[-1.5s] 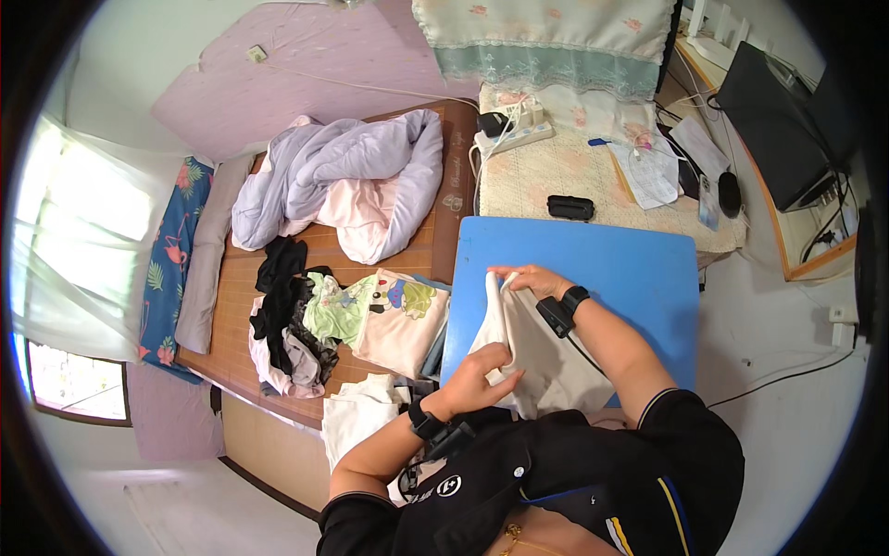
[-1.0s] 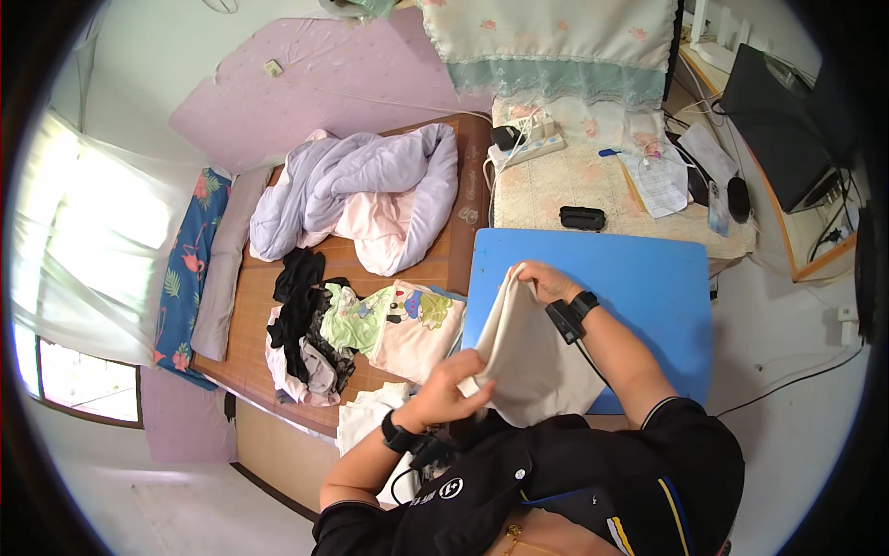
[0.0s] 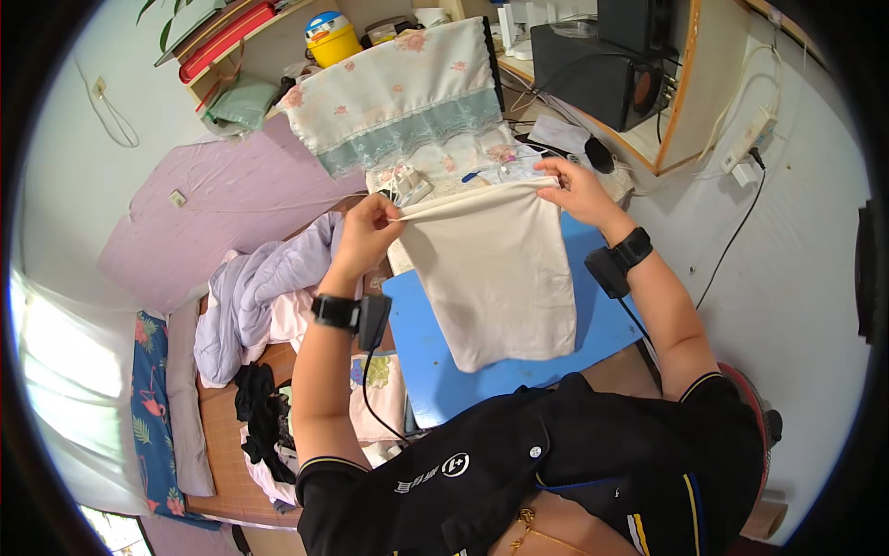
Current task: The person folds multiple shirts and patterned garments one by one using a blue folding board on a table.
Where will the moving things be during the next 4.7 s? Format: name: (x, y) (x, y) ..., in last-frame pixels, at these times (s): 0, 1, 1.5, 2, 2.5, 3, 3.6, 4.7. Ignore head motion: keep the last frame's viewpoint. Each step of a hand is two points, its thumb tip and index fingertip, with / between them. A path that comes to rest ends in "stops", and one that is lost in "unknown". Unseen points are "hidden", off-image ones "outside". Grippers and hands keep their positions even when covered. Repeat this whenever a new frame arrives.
cream-white shirt: (493, 271) (501, 312) (502, 315) (506, 321) (506, 321) (503, 323) (518, 334) (491, 324)
left hand: (401, 222)/(396, 217) (478, 365)/(470, 356) (498, 392)/(493, 385) (498, 408)/(493, 404) (486, 391)/(484, 396) (485, 391)/(482, 394) (476, 392)/(474, 399) (426, 323)/(425, 332)
right hand: (541, 192)/(537, 175) (559, 296)/(563, 299) (563, 272)/(566, 280) (576, 295)/(578, 305) (553, 305)/(559, 313) (554, 293)/(556, 299) (576, 317)/(580, 319) (561, 306)/(564, 292)

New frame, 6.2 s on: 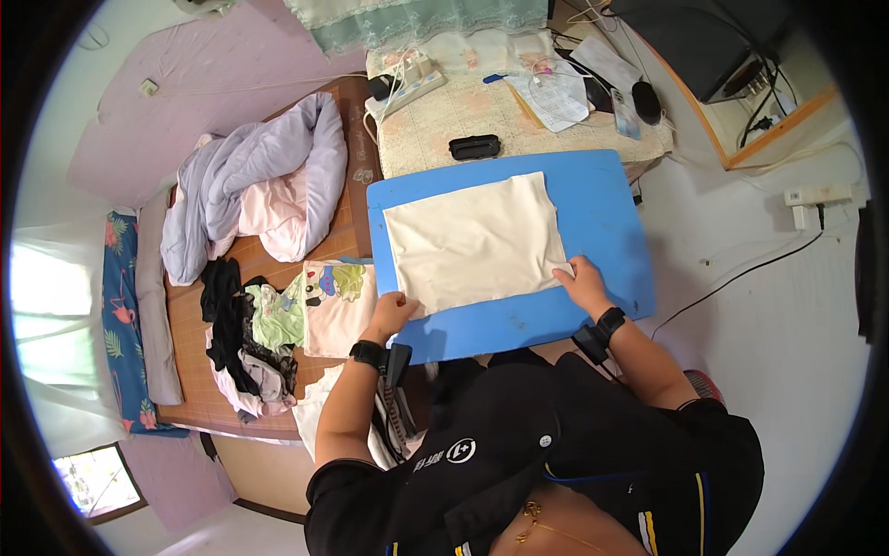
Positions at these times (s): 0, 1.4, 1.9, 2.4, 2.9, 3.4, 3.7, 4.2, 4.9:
cream-white shirt: (475, 243) (497, 215) (493, 253) (490, 256) (482, 253) (469, 257) (398, 273) (300, 317) (336, 316)
left hand: (421, 306)/(407, 312) (360, 186)/(349, 194) (424, 305)/(412, 308) (416, 259)/(407, 265) (401, 221)/(394, 228) (423, 284)/(408, 285) (372, 310)/(371, 310) (325, 363)/(326, 369) (334, 334)/(329, 334)
right hand: (555, 273)/(571, 264) (601, 166)/(596, 158) (570, 278)/(579, 268) (550, 233)/(565, 230) (565, 228)/(570, 239) (534, 229)/(545, 223) (453, 213)/(457, 202) (322, 246)/(323, 233) (356, 303)/(352, 291)

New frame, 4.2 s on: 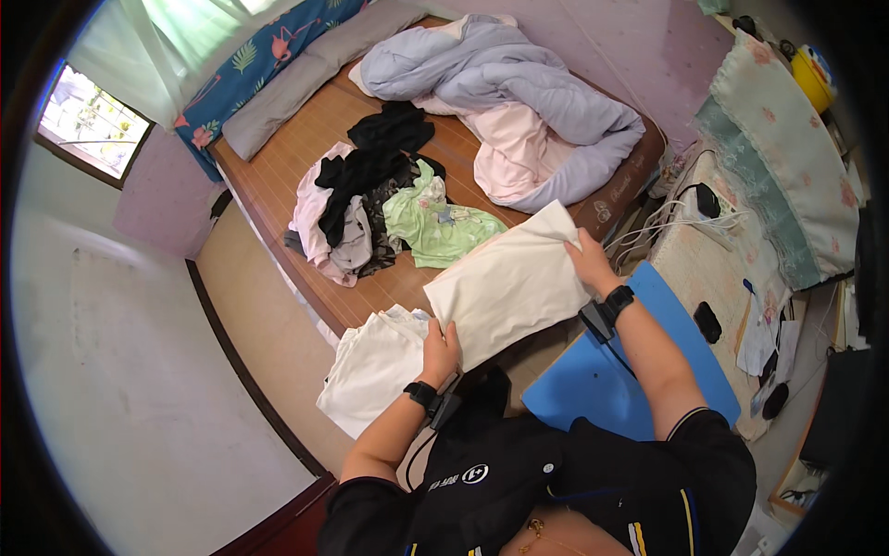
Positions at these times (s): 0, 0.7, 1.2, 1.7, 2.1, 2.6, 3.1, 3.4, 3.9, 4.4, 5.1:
light green polka-dot shirt: (435, 222) (435, 222) (441, 222) (419, 179) (489, 96) (727, 266) (715, 428) (679, 414) (678, 423) (655, 424) (659, 422)
left hand: (457, 324)/(447, 325) (460, 289)/(450, 280) (418, 229)/(403, 227) (465, 168)/(465, 168) (470, 117)/(464, 95) (583, 188)/(595, 185) (728, 299)/(732, 311) (650, 365)/(643, 359) (639, 394)/(630, 392) (602, 344)/(592, 347) (606, 337)/(602, 339)
right hand: (567, 247)/(574, 237) (512, 296)/(515, 282) (519, 281)/(516, 281) (487, 223)/(498, 202) (523, 70)/(517, 61) (846, 328)/(845, 287) (761, 447)/(755, 433) (695, 447)/(706, 444) (655, 470)/(651, 469) (663, 488)/(662, 487) (688, 457)/(684, 453)

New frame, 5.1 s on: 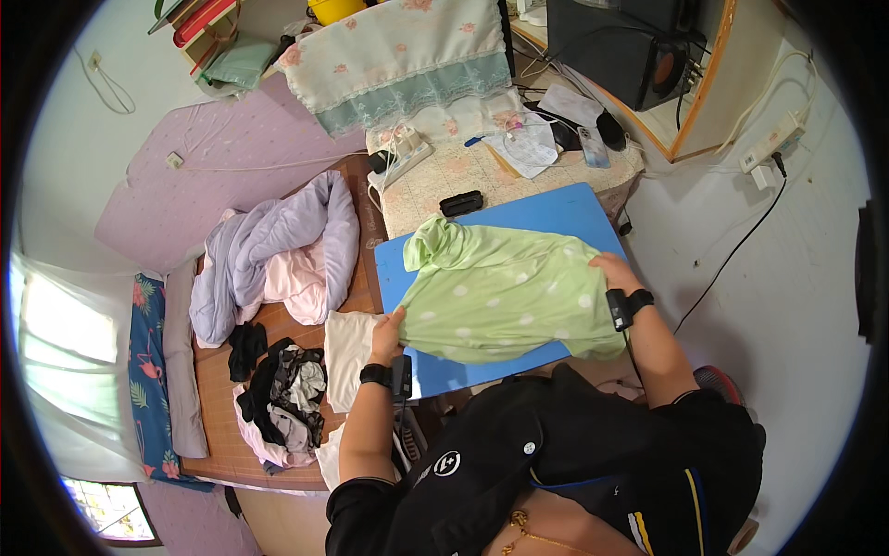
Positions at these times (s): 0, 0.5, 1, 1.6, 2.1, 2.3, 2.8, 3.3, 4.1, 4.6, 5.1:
light green polka-dot shirt: (503, 292) (486, 311) (497, 253) (498, 272) (503, 270) (507, 267) (475, 278) (475, 280) (459, 227) (467, 249) (469, 300)
left hand: (402, 310)/(407, 313) (379, 310)/(390, 318) (345, 275)/(352, 279) (367, 317)/(373, 322) (365, 310)/(366, 306) (353, 315)/(356, 308) (373, 329)/(380, 321) (377, 331)/(382, 322) (250, 223)/(256, 223) (282, 239)/(282, 236) (297, 318)/(303, 312)
right hand: (592, 260)/(587, 262) (588, 305)/(596, 307) (620, 180)/(606, 174) (556, 313)/(558, 313) (578, 288)/(569, 290) (622, 220)/(622, 212) (516, 305)/(510, 286) (510, 292)/(501, 290) (667, 110)/(665, 112) (661, 149)/(662, 156) (654, 269)/(645, 256)

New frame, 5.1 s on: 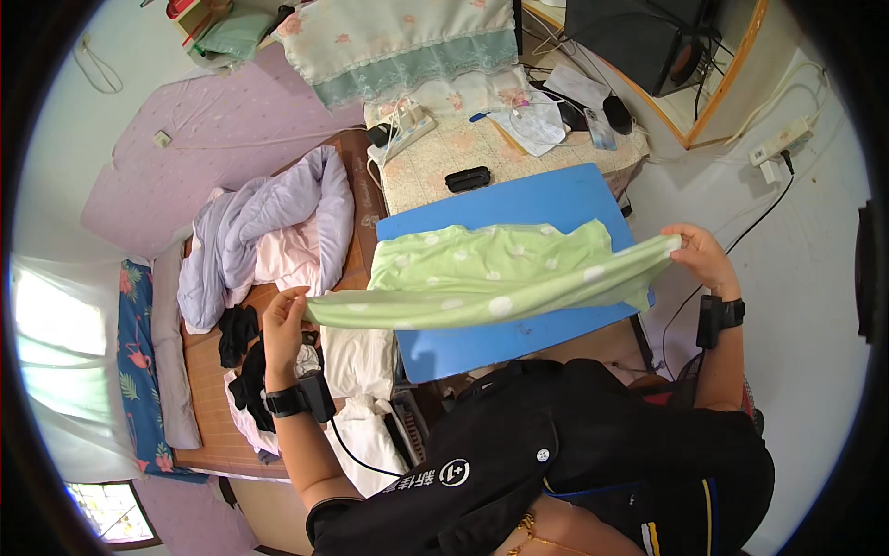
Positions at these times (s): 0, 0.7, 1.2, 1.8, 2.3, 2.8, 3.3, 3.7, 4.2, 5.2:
light green polka-dot shirt: (493, 275) (458, 85) (493, 220) (498, 226) (518, 229) (505, 249) (499, 211) (480, 87) (493, 229) (499, 223)
left hand: (300, 296)/(307, 289) (221, 99)/(228, 92) (363, 289)/(357, 290) (358, 298)/(357, 305) (374, 286)/(366, 291) (358, 321)/(346, 318) (318, 218)/(316, 223) (234, 95)/(229, 99) (356, 303)/(343, 294) (490, 288)/(481, 285)
right hand: (673, 252)/(664, 239) (694, 43)/(688, 36) (636, 262)/(634, 260) (622, 252)/(623, 259) (659, 277)/(653, 287) (658, 279)/(655, 281) (650, 181)/(648, 175) (707, 65)/(704, 60) (645, 273)/(648, 277) (640, 231)/(647, 228)

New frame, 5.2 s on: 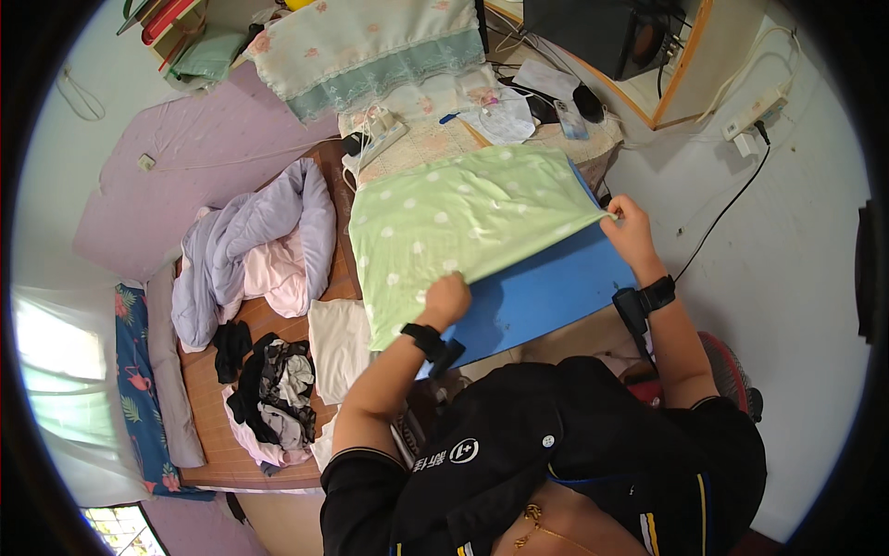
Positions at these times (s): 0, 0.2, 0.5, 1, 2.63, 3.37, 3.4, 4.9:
light green polka-dot shirt: (465, 222) (472, 215) (482, 212) (481, 211) (460, 241) (432, 171) (434, 174) (492, 276)
left hand: (464, 287)/(456, 284) (431, 233)/(440, 231) (446, 202)/(463, 197) (458, 212)/(473, 207) (291, 164)/(308, 150) (202, 157)/(230, 137) (208, 152)/(236, 134) (412, 293)/(415, 294)
right hand: (608, 217)/(615, 213) (578, 269)/(578, 261) (520, 311)/(507, 299) (504, 299)/(509, 293) (583, 147)/(585, 146) (640, 70)/(635, 65) (635, 70)/(630, 66) (564, 258)/(566, 261)

